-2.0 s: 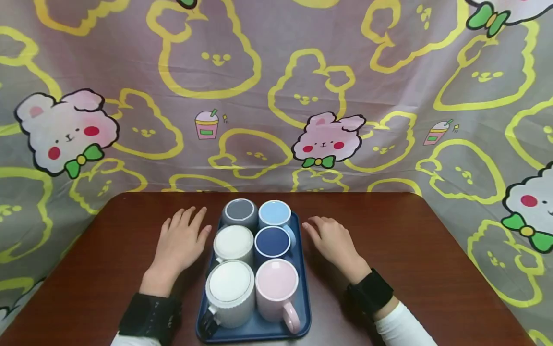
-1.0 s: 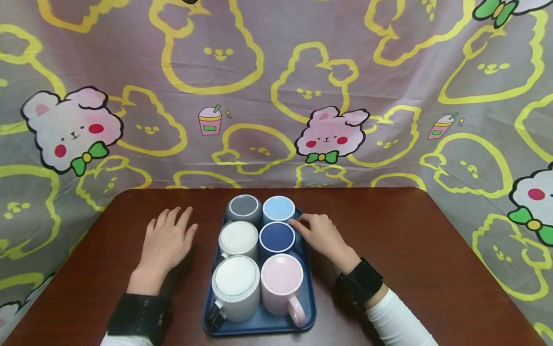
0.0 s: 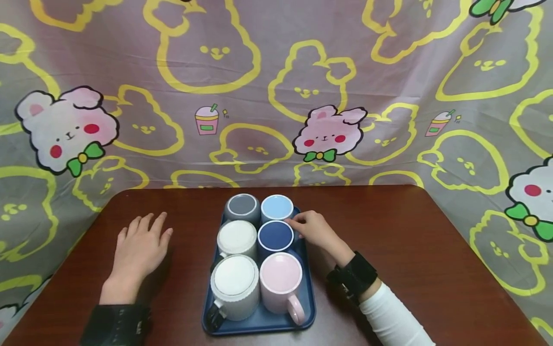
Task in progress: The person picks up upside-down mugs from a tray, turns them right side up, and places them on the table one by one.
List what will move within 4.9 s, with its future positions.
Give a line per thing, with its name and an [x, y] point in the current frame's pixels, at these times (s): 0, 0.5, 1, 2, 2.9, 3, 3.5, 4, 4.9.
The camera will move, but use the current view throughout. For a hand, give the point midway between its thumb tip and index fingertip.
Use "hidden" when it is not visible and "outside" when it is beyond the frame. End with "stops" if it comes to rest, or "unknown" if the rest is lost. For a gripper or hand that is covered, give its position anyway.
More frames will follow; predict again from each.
light blue mug: [277, 210] [277, 210] [279, 209] [288, 196] [288, 179] [289, 178] [288, 170] [288, 162] [288, 156]
right hand: [275, 223] [277, 223] [277, 221] [290, 202] [293, 187] [294, 186] [293, 179] [294, 173] [291, 171]

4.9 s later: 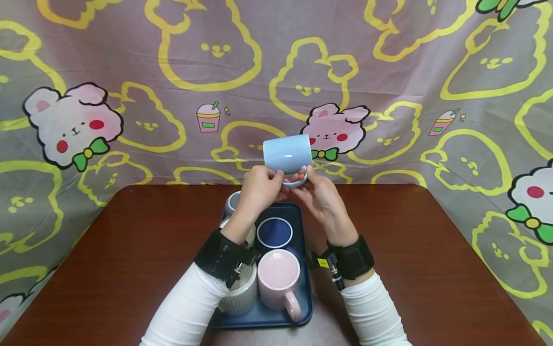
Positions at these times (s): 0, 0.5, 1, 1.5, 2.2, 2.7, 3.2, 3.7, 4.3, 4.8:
light blue mug: [288, 155] [288, 153] [288, 152] [288, 151] [283, 141] [262, 134] [242, 138] [225, 148] [216, 165] [212, 175]
left hand: [273, 178] [270, 171] [267, 166] [266, 165] [260, 157] [242, 150] [224, 153] [208, 160] [201, 173] [198, 180]
right hand: [291, 170] [289, 171] [288, 171] [288, 169] [287, 167] [298, 171] [311, 180] [320, 187] [328, 193] [334, 197]

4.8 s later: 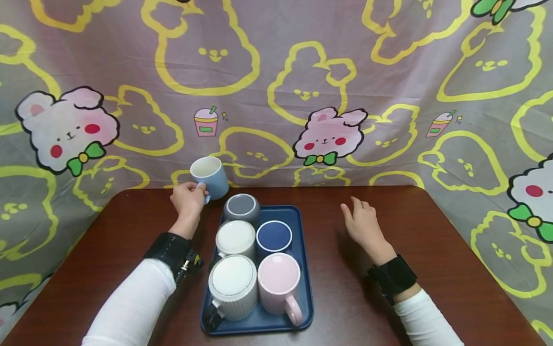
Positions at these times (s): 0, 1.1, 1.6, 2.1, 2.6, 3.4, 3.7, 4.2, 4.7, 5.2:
light blue mug: [210, 179] [202, 183] [198, 185] stops
left hand: [195, 184] [189, 189] [186, 191] [185, 190] [184, 191] [176, 187] [184, 188] [198, 197] [212, 216] [218, 223]
right hand: [333, 200] [343, 207] [349, 209] [358, 209] [360, 210] [348, 206] [342, 204] [334, 203] [325, 202] [316, 201]

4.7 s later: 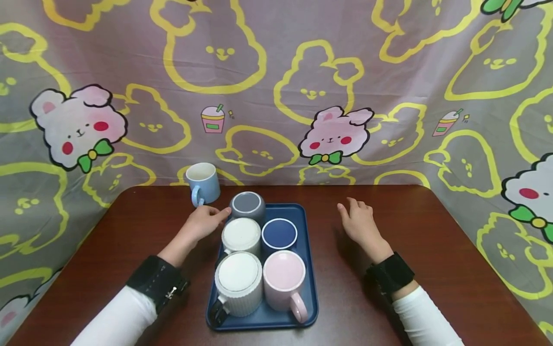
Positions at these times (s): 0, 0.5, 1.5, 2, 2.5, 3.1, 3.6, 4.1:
gray mug: [247, 209] [247, 209] [247, 209] [247, 208] [242, 199] [241, 178] [245, 163] [262, 153]
left hand: [218, 213] [224, 221] [221, 222] [220, 220] [220, 208] [221, 189] [225, 176] [241, 167]
right hand: [329, 201] [321, 200] [308, 200] [308, 199] [305, 197] [301, 192] [295, 186] [292, 181]

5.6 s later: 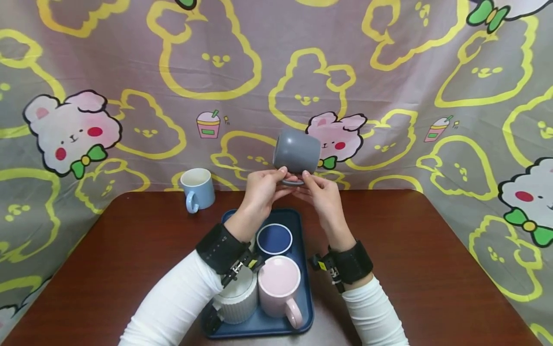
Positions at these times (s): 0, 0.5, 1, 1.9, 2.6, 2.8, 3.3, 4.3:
gray mug: [297, 153] [300, 150] [299, 150] [301, 152] [305, 152] [303, 153] [300, 156] [270, 159]
left hand: [277, 170] [276, 170] [278, 172] [282, 175] [249, 166] [231, 170] [217, 189] [206, 206]
right hand: [288, 174] [289, 174] [290, 172] [298, 172] [301, 171] [299, 172] [295, 173] [261, 163]

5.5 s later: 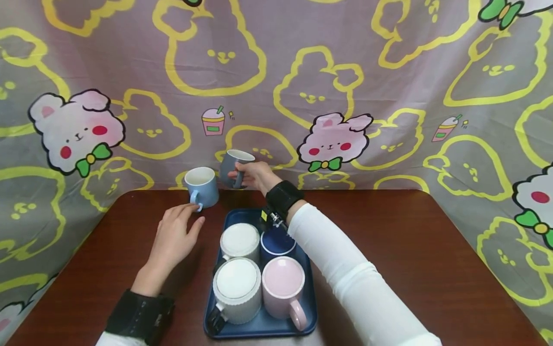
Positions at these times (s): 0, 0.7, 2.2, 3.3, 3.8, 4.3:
gray mug: [237, 169] [237, 176] [233, 184] stops
left hand: [193, 211] [187, 214] [185, 215] [179, 214] [169, 219] [170, 214]
right hand: [227, 166] [225, 174] [219, 186] [220, 186] [224, 186] [235, 178]

